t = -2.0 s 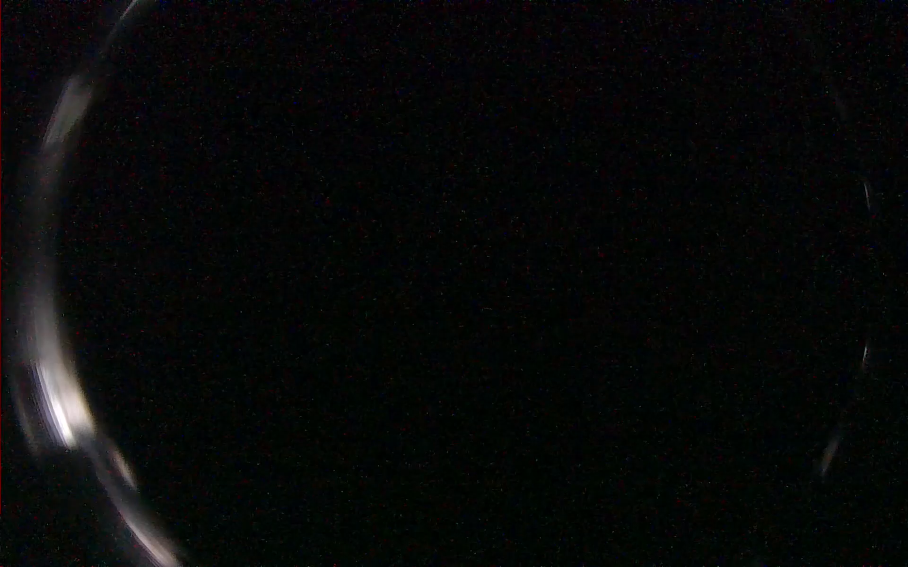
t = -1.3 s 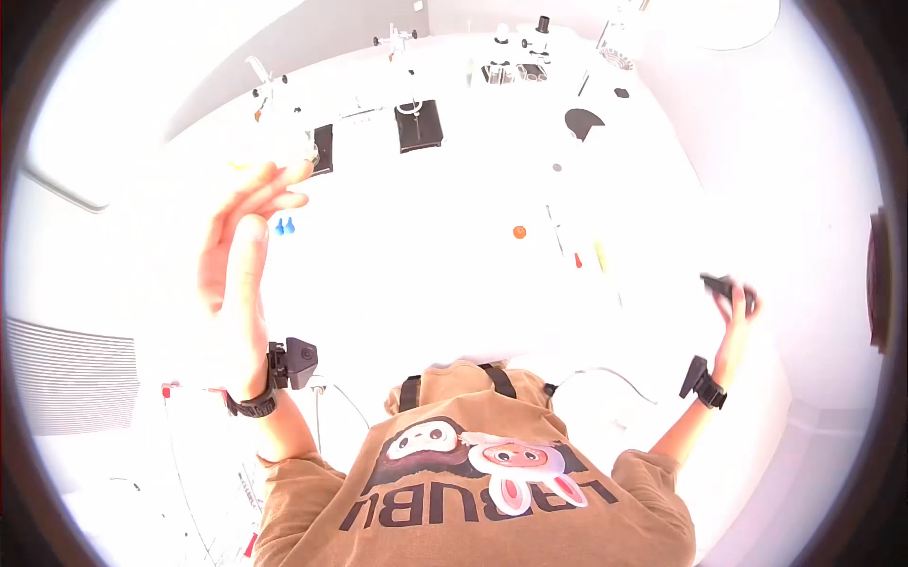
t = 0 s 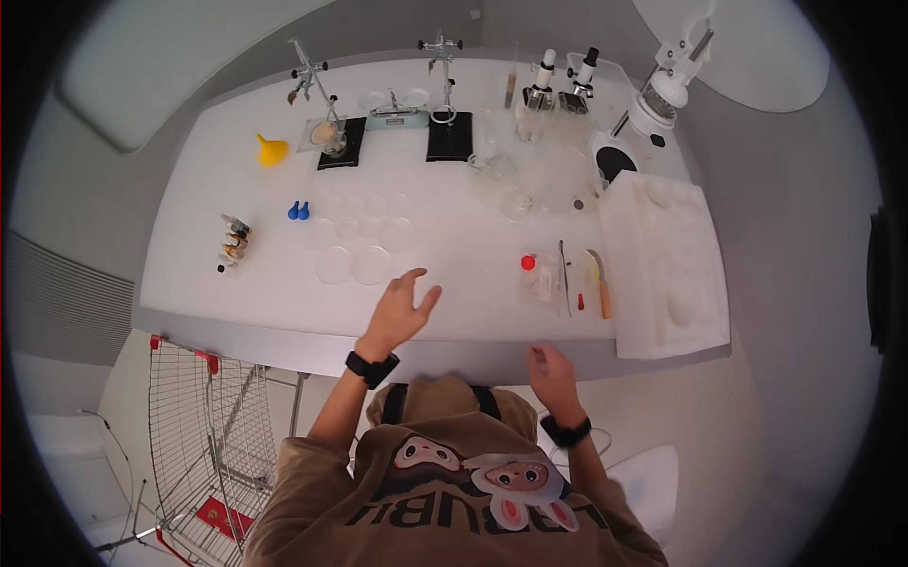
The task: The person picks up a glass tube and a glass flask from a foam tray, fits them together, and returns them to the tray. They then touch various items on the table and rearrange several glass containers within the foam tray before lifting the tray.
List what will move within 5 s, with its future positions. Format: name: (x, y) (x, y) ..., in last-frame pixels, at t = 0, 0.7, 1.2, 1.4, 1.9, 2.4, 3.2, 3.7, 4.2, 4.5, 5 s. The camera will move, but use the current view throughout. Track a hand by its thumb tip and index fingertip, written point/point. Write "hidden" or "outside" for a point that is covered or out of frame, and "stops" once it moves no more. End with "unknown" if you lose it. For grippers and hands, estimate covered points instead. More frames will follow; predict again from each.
left hand: (436, 291)/(419, 271) (423, 277)/(403, 241) (430, 286)/(410, 254) (431, 286)/(413, 255) (427, 279)/(408, 249) (420, 277)/(400, 248) (424, 280)/(406, 253) unknown
right hand: (530, 354)/(534, 350) (443, 267)/(459, 237) (442, 275)/(457, 246) stops

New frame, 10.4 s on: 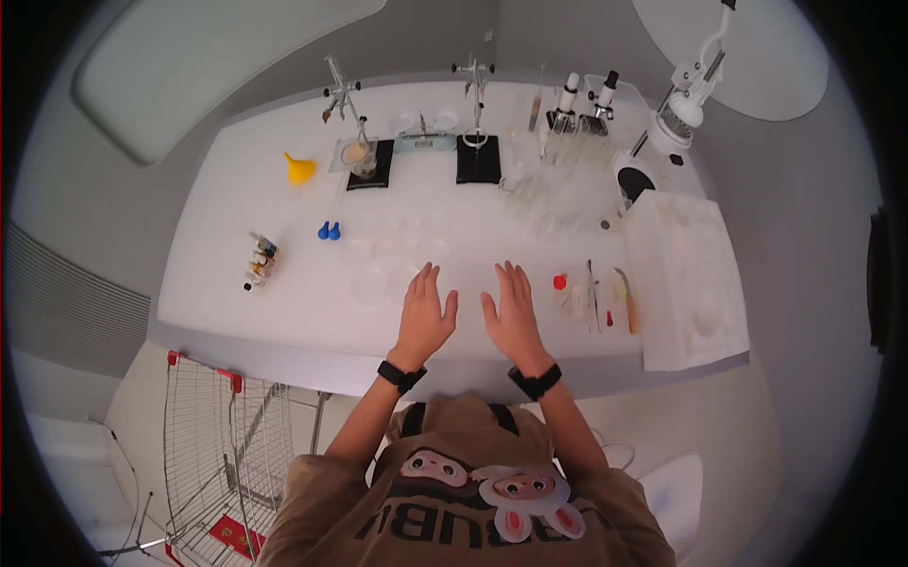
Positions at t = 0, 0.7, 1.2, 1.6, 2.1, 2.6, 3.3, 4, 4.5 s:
left hand: (455, 297)/(436, 270) (468, 302)/(447, 272) (464, 302)/(439, 267) (470, 302)/(449, 266) (468, 305)/(445, 268) (469, 305)/(444, 267) (466, 292)/(443, 258) (432, 307)/(424, 300) (457, 340)/(450, 335)

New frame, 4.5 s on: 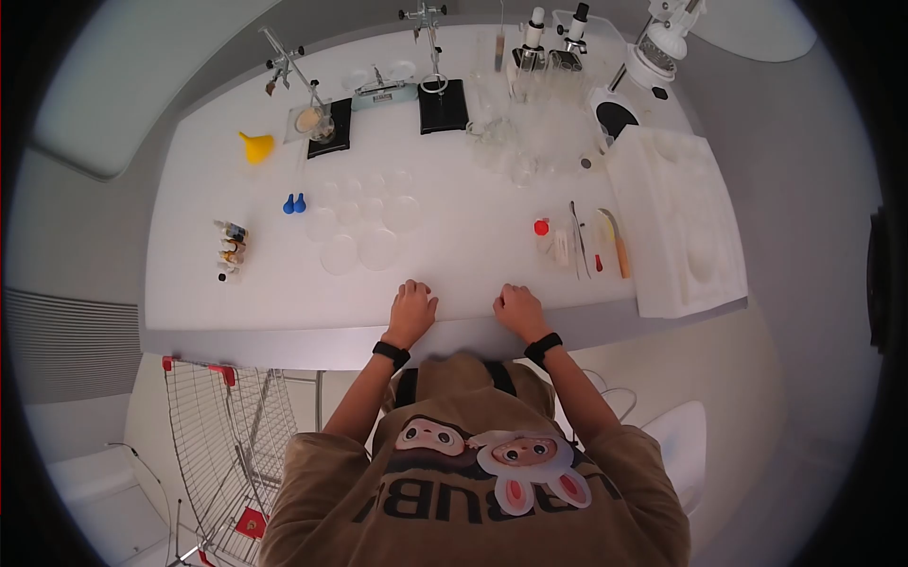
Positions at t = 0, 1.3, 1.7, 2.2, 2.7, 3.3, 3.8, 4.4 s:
left hand: (435, 300)/(426, 295) (294, 558)/(317, 558) outside unknown
right hand: (498, 300)/(506, 299) (493, 305)/(504, 297) outside unknown

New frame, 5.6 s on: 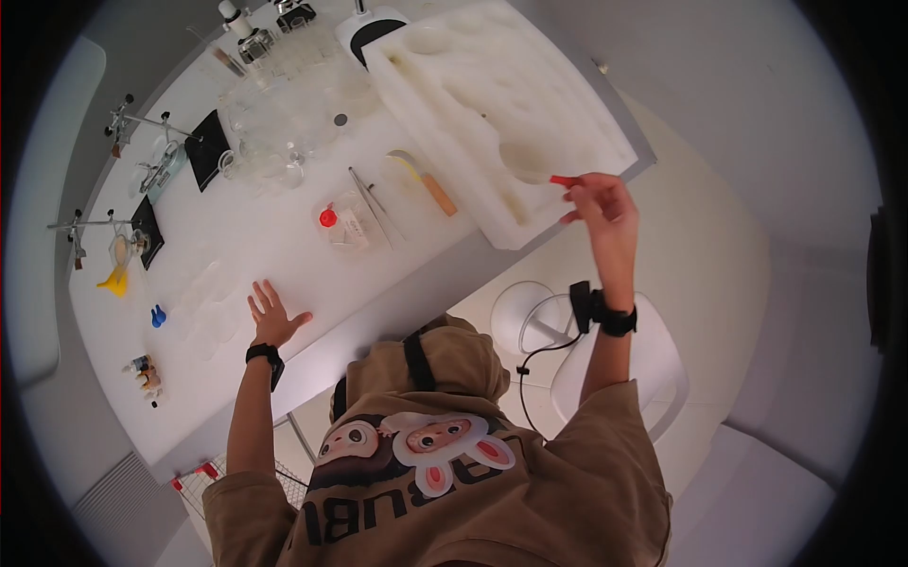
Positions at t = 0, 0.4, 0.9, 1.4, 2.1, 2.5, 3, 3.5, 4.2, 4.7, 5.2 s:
glass dropper with red bulb: (570, 181) (600, 181) (591, 181) (581, 181) (577, 183) (578, 180) hidden hidden (574, 188) stops
right hand: (575, 189)/(579, 178) (609, 181)/(607, 175) (599, 181)/(599, 177) (592, 179)/(593, 178) (587, 179)/(595, 178) (588, 178)/(594, 177) (569, 160)/(573, 160) (562, 156)/(572, 153) (183, 211)/(197, 192) (217, 135)/(229, 117) (228, 130)/(236, 116)

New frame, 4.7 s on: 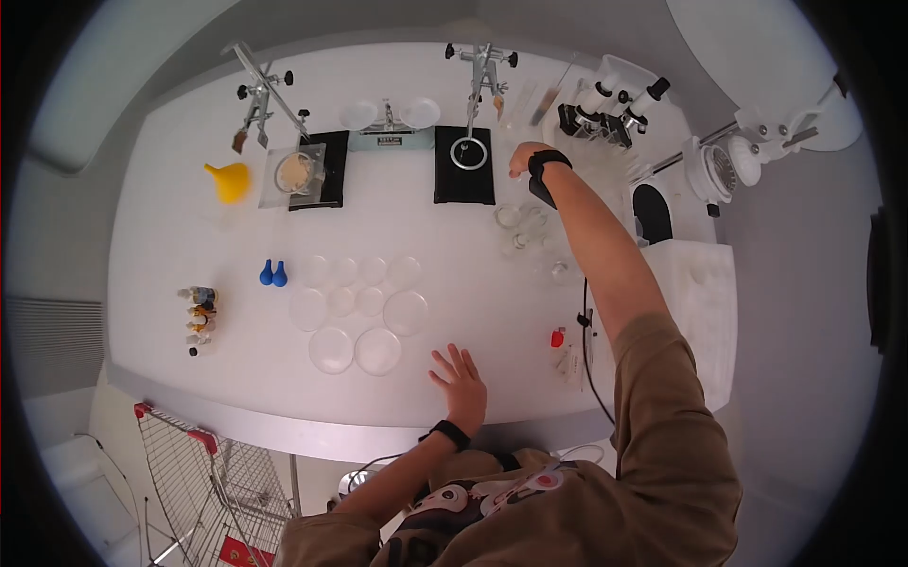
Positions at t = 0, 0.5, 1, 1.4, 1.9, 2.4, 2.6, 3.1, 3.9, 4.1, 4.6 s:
long stoppered glass tube with bulb: (543, 139) (532, 138) (517, 145) (604, 196) (715, 409) (747, 382) (742, 372) (731, 363) stops
right hand: (512, 178)/(523, 167) (506, 173)/(516, 163) (507, 153)/(518, 155) (604, 258)/(613, 255) (684, 437)/(688, 430) (729, 407)/(740, 399) (730, 398)/(741, 387) (721, 388)/(733, 376) (718, 392)/(734, 380) (716, 394)/(731, 383) (719, 402)/(731, 393)

